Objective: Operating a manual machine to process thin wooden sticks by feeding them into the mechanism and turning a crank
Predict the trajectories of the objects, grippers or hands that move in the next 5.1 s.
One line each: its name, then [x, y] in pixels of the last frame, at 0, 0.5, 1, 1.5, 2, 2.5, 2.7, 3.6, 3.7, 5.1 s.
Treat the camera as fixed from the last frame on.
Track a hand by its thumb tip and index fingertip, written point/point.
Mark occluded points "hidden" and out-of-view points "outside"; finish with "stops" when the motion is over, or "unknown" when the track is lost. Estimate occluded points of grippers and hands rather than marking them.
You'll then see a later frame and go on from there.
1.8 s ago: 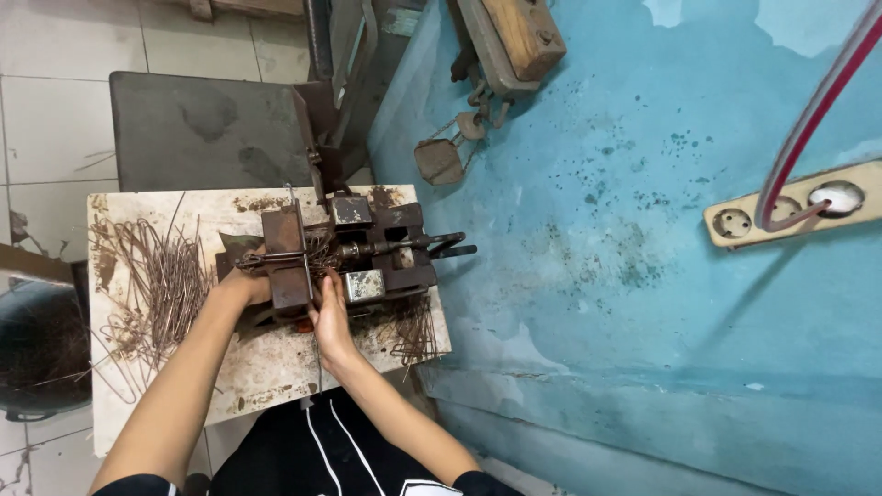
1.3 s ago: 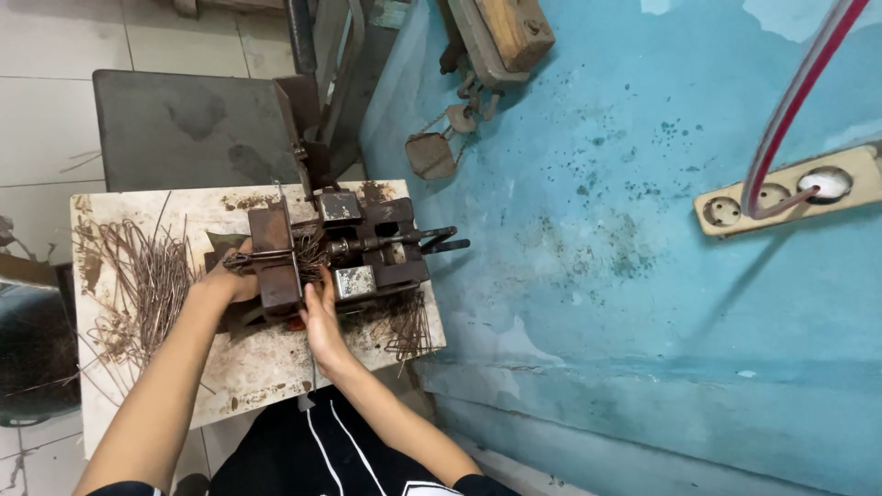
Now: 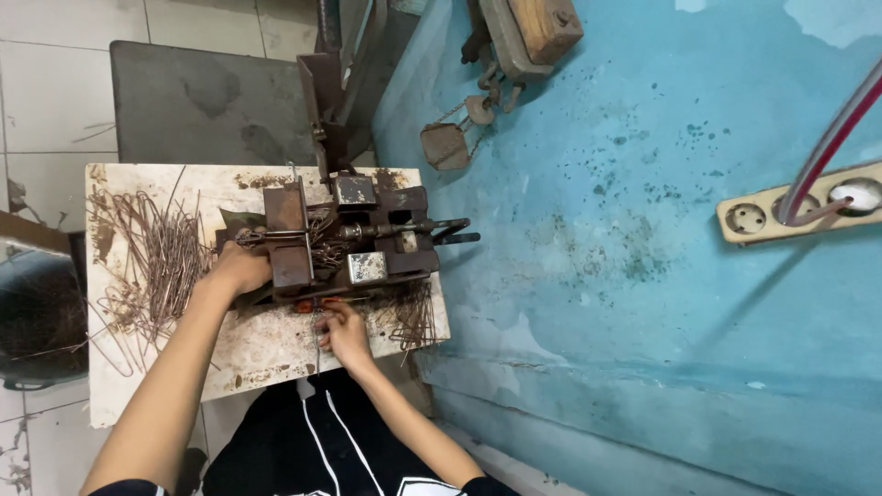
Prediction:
large bunch of thin brown sticks: [289, 251] [290, 259] [291, 256] [292, 257] [295, 257] [295, 255] [296, 257] [272, 258] [268, 262] [279, 328]
left hand: [272, 260]/[257, 267] [277, 282]/[267, 258] [273, 278]/[259, 265] [260, 278]/[246, 281] [295, 279]/[274, 252] [290, 279]/[279, 268] [288, 277]/[275, 265] [273, 287]/[251, 273] [268, 284]/[248, 266] [299, 320]/[308, 320]
right hand: [330, 319]/[325, 305] [314, 299]/[314, 292] [332, 291]/[316, 273] [340, 288]/[313, 266] [337, 308]/[321, 304] [325, 300]/[319, 294] [317, 322]/[308, 313] [299, 326]/[289, 320] [298, 325]/[288, 322] [304, 322]/[300, 308]

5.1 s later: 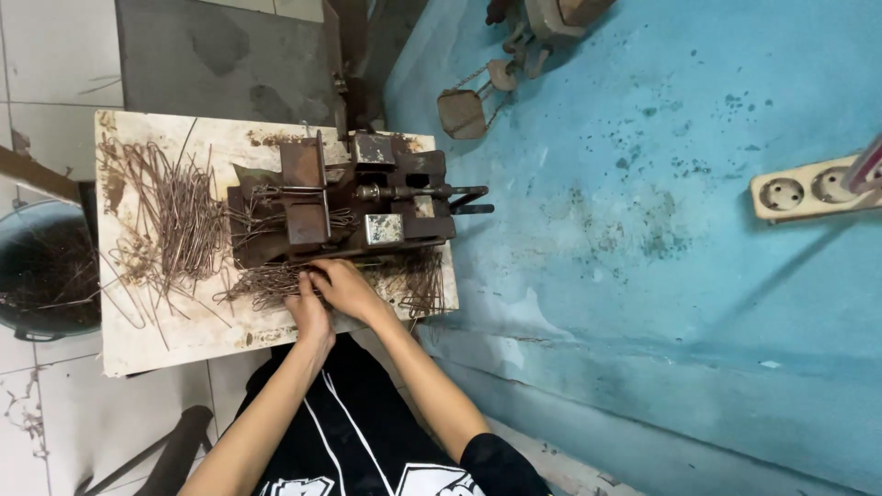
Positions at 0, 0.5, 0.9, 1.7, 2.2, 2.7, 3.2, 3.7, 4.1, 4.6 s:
large bunch of thin brown sticks: [285, 282] [285, 288] [289, 285] [306, 291] [271, 298] [269, 297] [310, 289] [305, 287] [306, 286] [284, 297]
left hand: [306, 277]/[314, 278] [325, 271]/[321, 290] [312, 286]/[313, 289] [308, 287]/[314, 295] [228, 309]/[213, 288] [229, 299]/[223, 286] [298, 291]/[294, 288] [320, 294]/[315, 276] [297, 295]/[300, 279] [255, 282]/[260, 277]
right hand: [311, 276]/[307, 263] [324, 295]/[317, 272] [331, 298]/[317, 279] [338, 283]/[326, 268] [289, 299]/[280, 290] [288, 298]/[283, 295] [336, 280]/[328, 274] [329, 286]/[339, 271] [311, 291]/[322, 275] [294, 290]/[301, 288]

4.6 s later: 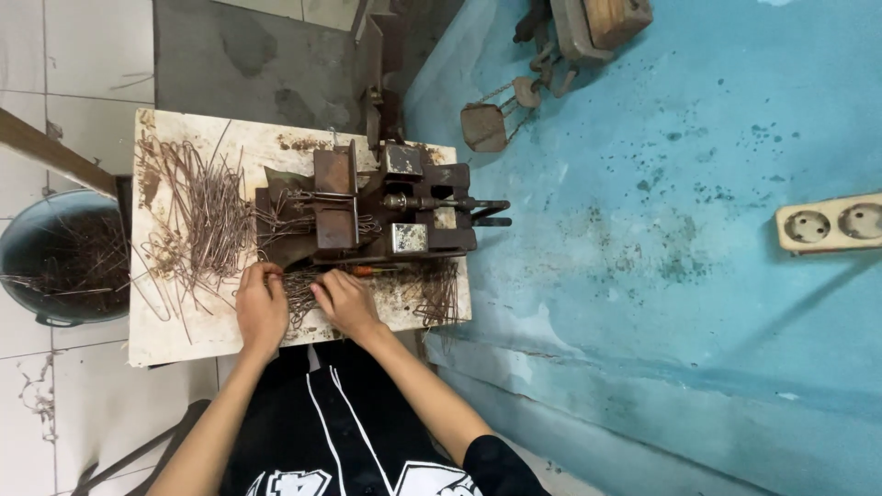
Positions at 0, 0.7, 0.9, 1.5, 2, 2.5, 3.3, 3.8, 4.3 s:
large bunch of thin brown sticks: [303, 293] [311, 296] [311, 296] [311, 296] [311, 296] [311, 296] [325, 300] [329, 300] [311, 288]
left hand: [274, 277]/[279, 272] [274, 244]/[259, 214] [261, 242]/[262, 209] [259, 247]/[255, 219] [256, 225]/[263, 217] [257, 217]/[256, 211] [313, 301]/[314, 296] [323, 311]/[333, 293] [275, 264]/[282, 252]
right hand: [311, 287]/[318, 286] [274, 242]/[289, 228] [279, 237]/[291, 227] [283, 238]/[295, 231] [277, 234]/[272, 226] [299, 270]/[283, 271] [358, 296]/[346, 296] [354, 291]/[358, 286] [340, 283]/[331, 280]

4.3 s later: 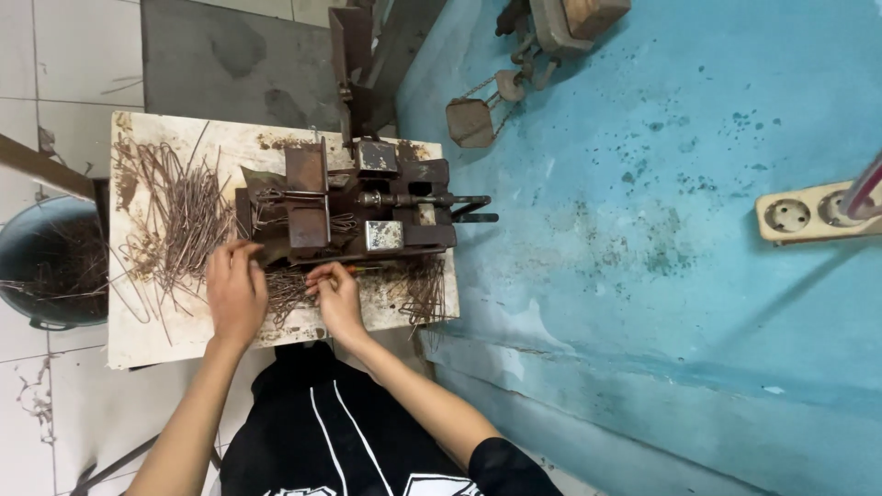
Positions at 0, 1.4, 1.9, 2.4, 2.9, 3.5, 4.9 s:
large bunch of thin brown sticks: [291, 292] [291, 292] [291, 292] [291, 292] [291, 292] [327, 296] [268, 274]
small bunch of thin brown sticks: [269, 223] [272, 213] [269, 212] [245, 220] [259, 285] [312, 283] hidden
left hand: [255, 262]/[262, 250] [289, 245]/[290, 226] [278, 240]/[281, 229] [238, 233]/[229, 225] [240, 293]/[231, 285] [308, 277]/[315, 267] [216, 234]/[213, 234]
right hand: [322, 281]/[312, 277] [325, 247]/[314, 219] [328, 265]/[320, 246] [327, 278]/[317, 271] [290, 297]/[284, 282] [348, 282]/[349, 273] [239, 264]/[243, 247]

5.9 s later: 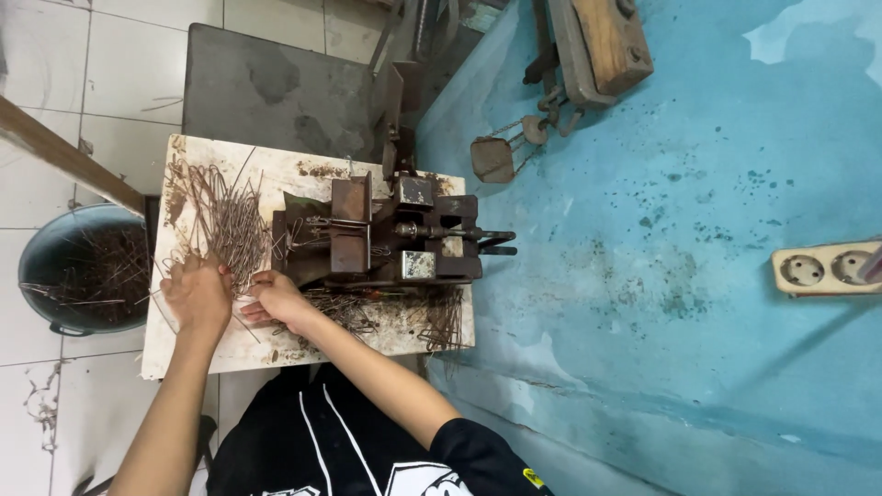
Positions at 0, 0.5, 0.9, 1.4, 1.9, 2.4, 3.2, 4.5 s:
single thin brown stick: hidden hidden [240, 266] [243, 271] [304, 273] [416, 224] [401, 218] [384, 225]
left hand: [229, 279]/[221, 275] [241, 262]/[232, 269] [239, 243]/[240, 256] [246, 261]/[240, 258] [228, 211]/[236, 207] [401, 240]/[410, 254] [361, 210]/[362, 200] [349, 249]/[372, 212]
right hand: [250, 289]/[253, 279] [264, 289]/[254, 290] [252, 291]/[249, 277] [245, 276]/[243, 285] [328, 276]/[323, 273] [433, 250]/[433, 249] [432, 229]/[431, 227] [394, 229]/[404, 233]

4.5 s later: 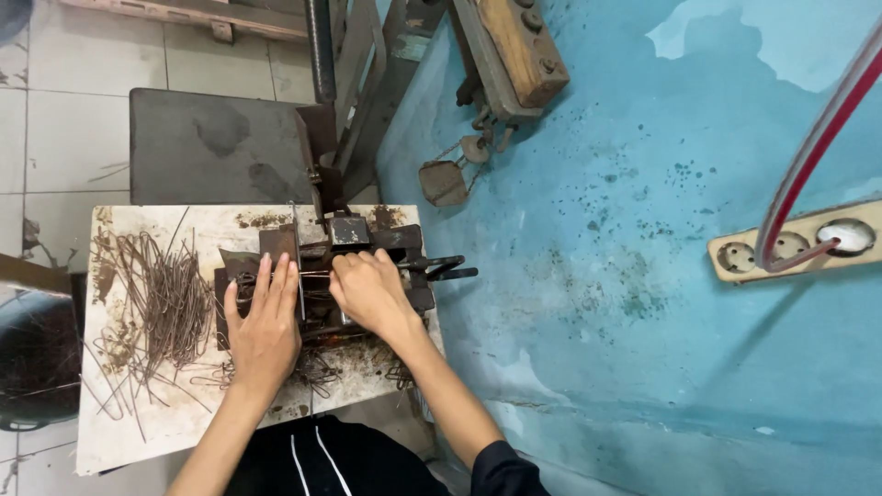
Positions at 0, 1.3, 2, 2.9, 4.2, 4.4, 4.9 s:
black metal crank handle: [448, 269] [448, 269] [447, 270] [449, 273] [434, 213] [466, 211] [441, 264]
left hand: [279, 305]/[296, 264] [315, 312]/[288, 253] [305, 317]/[313, 276] [307, 316]/[315, 278] [312, 316]/[295, 261] [310, 316]/[295, 263] [314, 300]/[296, 263]
right hand: [327, 276]/[340, 278] [323, 356]/[313, 311] [442, 272]/[455, 258] [457, 256]/[441, 266] [441, 246]/[437, 241] [449, 253]/[434, 244] [436, 252]/[432, 272]

